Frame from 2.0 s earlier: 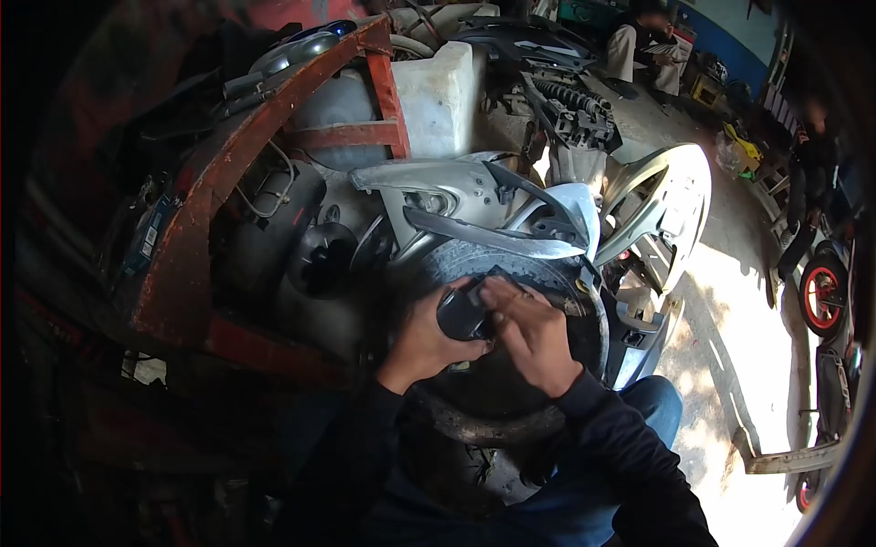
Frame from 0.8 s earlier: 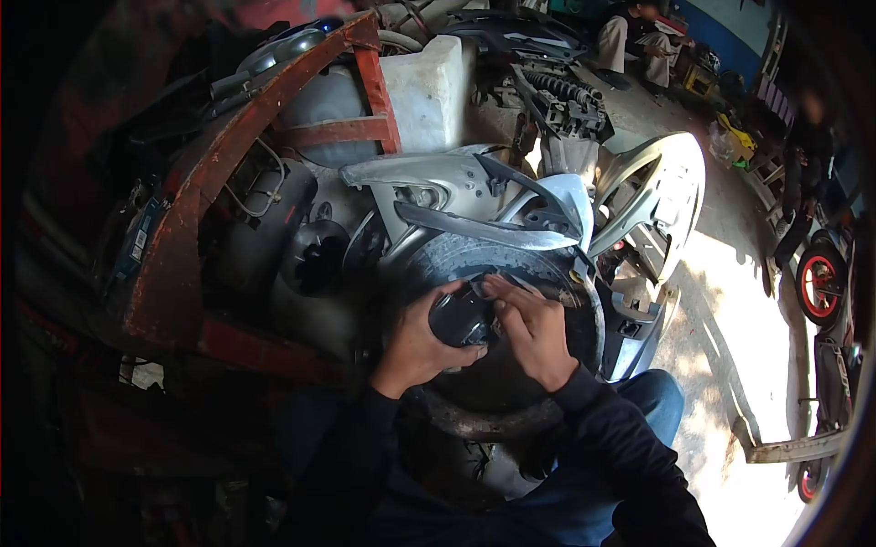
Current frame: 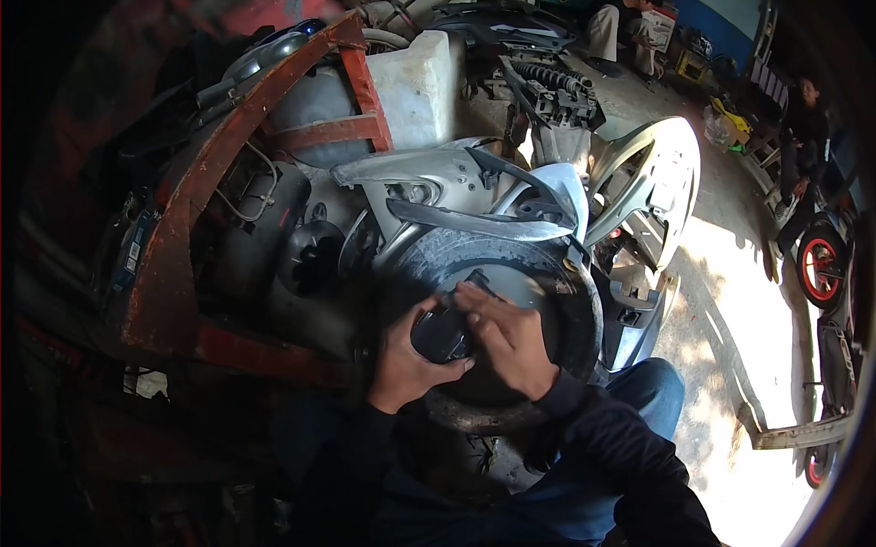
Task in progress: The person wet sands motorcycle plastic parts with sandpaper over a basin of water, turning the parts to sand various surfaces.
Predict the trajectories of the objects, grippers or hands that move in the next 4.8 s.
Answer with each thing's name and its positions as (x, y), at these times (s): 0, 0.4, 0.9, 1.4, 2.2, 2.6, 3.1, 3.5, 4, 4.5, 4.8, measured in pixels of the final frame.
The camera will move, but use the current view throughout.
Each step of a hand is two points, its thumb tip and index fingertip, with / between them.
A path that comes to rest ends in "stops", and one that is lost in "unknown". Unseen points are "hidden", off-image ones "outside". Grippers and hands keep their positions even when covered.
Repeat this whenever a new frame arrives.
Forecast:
left hand: (466, 361)/(442, 299) (465, 360)/(439, 297) (467, 359)/(440, 298) (468, 353)/(446, 294) (457, 363)/(446, 300) (454, 369)/(454, 302) (452, 372)/(456, 305) (450, 374)/(459, 307) (454, 369)/(455, 300) (469, 351)/(449, 291) (465, 354)/(440, 292)
right hand: (475, 320)/(458, 303) (476, 316)/(462, 298) (481, 319)/(468, 297) (474, 335)/(462, 307) (480, 306)/(473, 289) (469, 325)/(470, 307) (472, 326)/(471, 312) (467, 326)/(471, 313) (464, 326)/(466, 313) (469, 319)/(469, 305) (449, 342)/(446, 329)

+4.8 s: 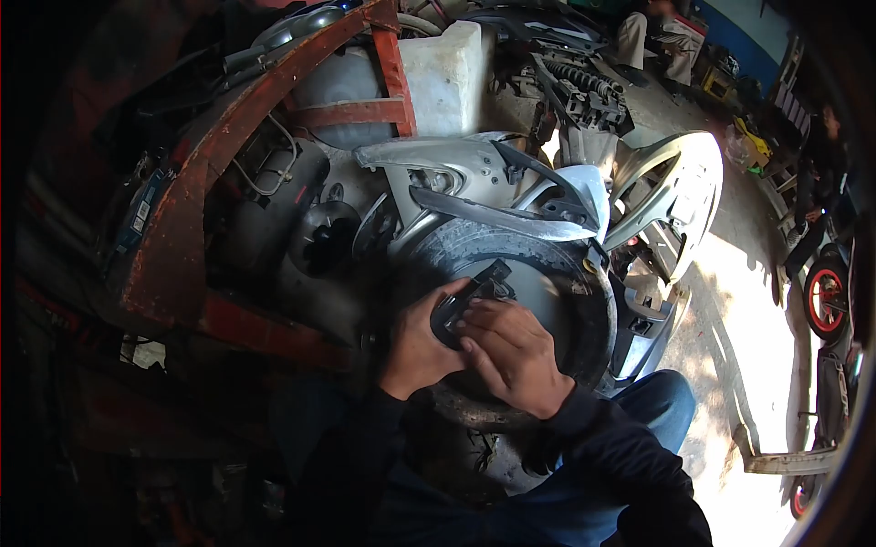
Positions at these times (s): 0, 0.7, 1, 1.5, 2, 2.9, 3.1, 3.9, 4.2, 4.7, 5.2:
black plastic motorcycle cover: (457, 306) (459, 308) (468, 314) (470, 315) (468, 312) (467, 315) (467, 320) (472, 310) (487, 303) (472, 309) (469, 317)
small piece of sandpaper: (482, 297) (481, 299) (480, 299) (490, 291) (491, 288) (482, 302) (477, 301) hidden hidden (460, 318) (477, 321)
left hand: (486, 347)/(466, 281) (489, 346)/(472, 279) (494, 347)/(478, 282) (489, 350)/(472, 285) (490, 343)/(469, 285) (482, 354)/(454, 339) (480, 361)/(455, 349) (469, 363)/(448, 351) (468, 362)/(451, 345) (406, 332)/(431, 317) (408, 325)/(437, 314)
right hand: (475, 333)/(473, 319) (486, 319)/(483, 309) (495, 313)/(493, 306) (500, 301)/(497, 294) (499, 307)/(496, 297) (488, 330)/(481, 309) (489, 325)/(480, 309) (484, 341)/(475, 322) (472, 354)/(464, 338) (473, 340)/(465, 324) (482, 327)/(481, 322)

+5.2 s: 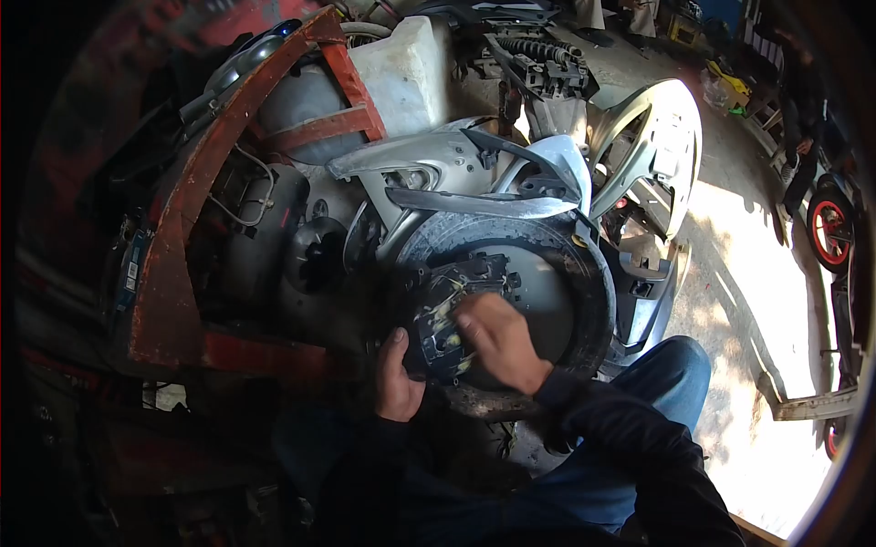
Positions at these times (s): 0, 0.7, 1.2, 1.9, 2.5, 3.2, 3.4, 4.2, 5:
small piece of sandpaper: (456, 316) (452, 301) (464, 296) (432, 323) (453, 302) hidden hidden hidden (460, 306)
left hand: (393, 330)/(421, 314) (394, 320)/(421, 308) (396, 321)/(424, 306) (403, 304)/(429, 297) (411, 305)/(438, 305) (415, 306)/(437, 300) (410, 305)/(433, 301) (411, 312)/(430, 300) (404, 320)/(426, 308)
right hand: (461, 321)/(460, 316) (459, 316)/(457, 308) (472, 310)/(464, 296) (459, 327)/(447, 302) (467, 329)/(457, 310) (470, 331)/(461, 311) (468, 307)/(460, 281) (460, 318)/(448, 296) (471, 325)/(464, 306)

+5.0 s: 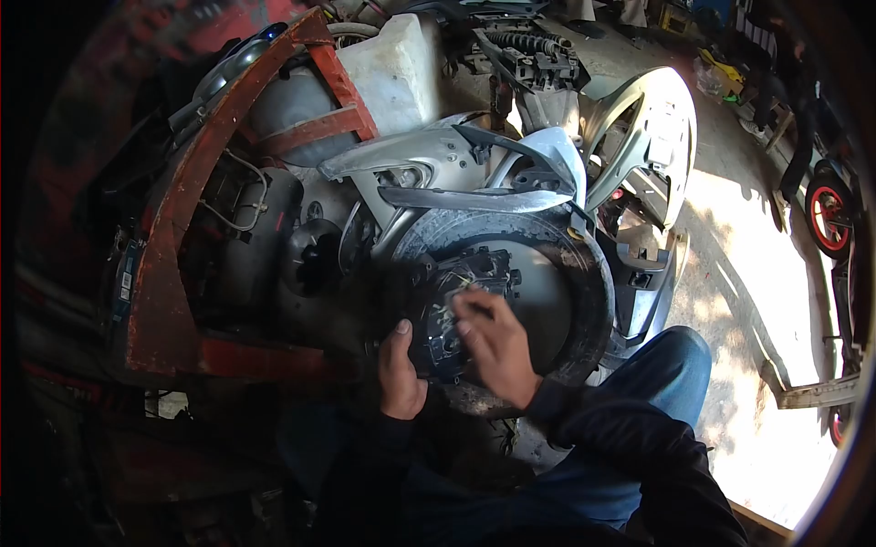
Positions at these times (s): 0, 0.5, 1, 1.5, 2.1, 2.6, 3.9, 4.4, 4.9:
small piece of sandpaper: (453, 304) (471, 289) (473, 287) (429, 309) (440, 294) (409, 321) (454, 292) (487, 281) (475, 282)
left hand: (398, 319)/(420, 306) (382, 318)/(405, 306) (373, 324)/(399, 312) (373, 326)/(395, 310) (375, 314)/(400, 307) (378, 318)/(400, 310) (364, 319)/(394, 310) (358, 316)/(391, 308) (357, 316)/(390, 306)
right hand: (465, 322)/(458, 303) (479, 295)/(471, 293) (477, 290)/(472, 286) (440, 322)/(433, 311) (444, 304)/(441, 298) (424, 327)/(416, 314) (465, 293)/(457, 290) (491, 286)/(486, 283) (478, 290)/(475, 280)

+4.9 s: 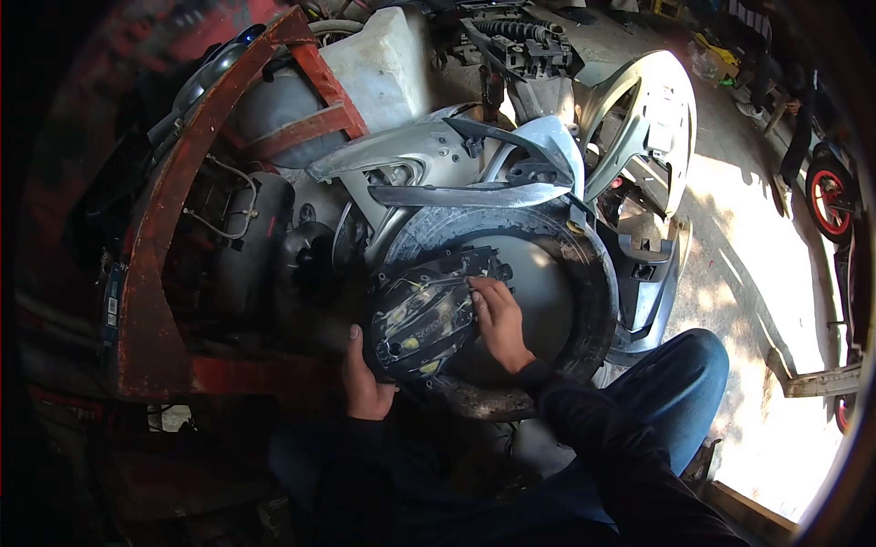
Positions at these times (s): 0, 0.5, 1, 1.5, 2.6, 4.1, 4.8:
small piece of sandpaper: (471, 284) (477, 285) (436, 295) (433, 305) (431, 300) hidden (436, 276)
left hand: (348, 326)/(382, 314) (350, 326)/(382, 312) (352, 327)/(383, 312) (361, 325)/(389, 312) (359, 319)/(386, 308) (416, 375)/(404, 345) (417, 330)/(378, 315)
right hand: (474, 293)/(471, 282) (483, 287)/(478, 281) (446, 299)/(441, 293) (439, 309)/(435, 304) (438, 312)/(432, 301) (415, 331)/(402, 315) (444, 294)/(436, 278)

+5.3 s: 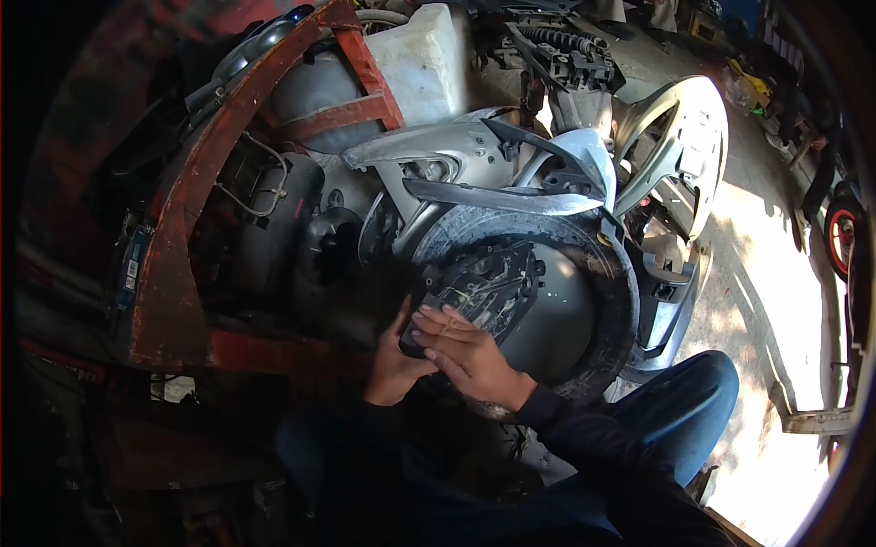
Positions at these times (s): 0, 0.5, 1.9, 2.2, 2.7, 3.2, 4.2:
black plastic motorcycle cover: (472, 294) (469, 298) (462, 312) (465, 308) (464, 305) stops
left hand: (447, 359)/(415, 296) (444, 367)/(412, 305) (437, 374)/(406, 316) (439, 373)/(410, 308) (426, 366)/(407, 309) (419, 363)/(405, 306) (426, 369)/(405, 305)
right hand: (434, 353)/(418, 336) (452, 322)/(442, 317) (495, 269)/(495, 258) (497, 274)/(496, 261) (514, 260)/(511, 250) (511, 269)/(505, 258) (507, 270)/(502, 259)

